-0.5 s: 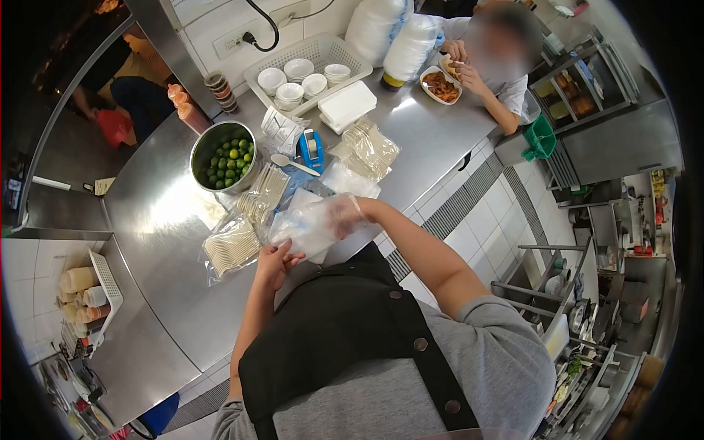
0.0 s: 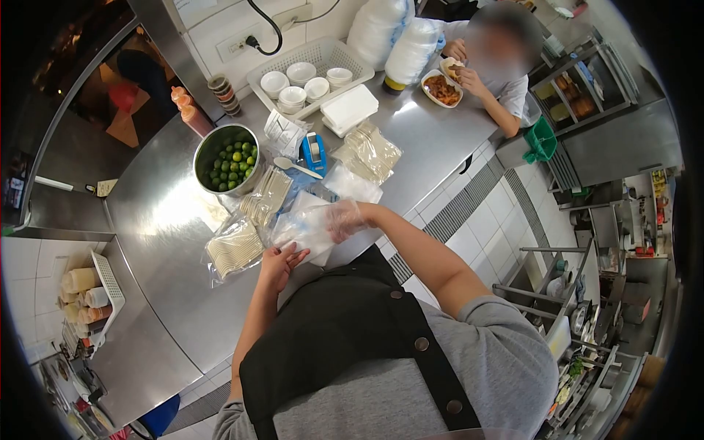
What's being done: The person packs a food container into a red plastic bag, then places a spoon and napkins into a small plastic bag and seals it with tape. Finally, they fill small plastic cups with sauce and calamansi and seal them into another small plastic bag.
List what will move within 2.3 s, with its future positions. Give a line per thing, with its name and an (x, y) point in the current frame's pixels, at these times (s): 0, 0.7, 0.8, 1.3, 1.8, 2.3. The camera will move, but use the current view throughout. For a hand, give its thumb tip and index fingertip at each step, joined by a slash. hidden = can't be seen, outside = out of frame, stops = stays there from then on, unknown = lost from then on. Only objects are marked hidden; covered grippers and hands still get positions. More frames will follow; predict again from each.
small clear plastic bag: (316, 227) (320, 222) (320, 222) (315, 225) (300, 228) (293, 239)
left hand: (293, 244)/(297, 241) (292, 242)/(296, 243) (291, 243)/(294, 243) (290, 242)/(294, 244) (289, 246)/(293, 246) (273, 268)/(269, 259)
right hand: (328, 230)/(331, 231) (360, 194)/(353, 198) (365, 197)/(358, 200) (355, 227)/(358, 220) (377, 174)/(380, 172) (301, 165)/(296, 159)

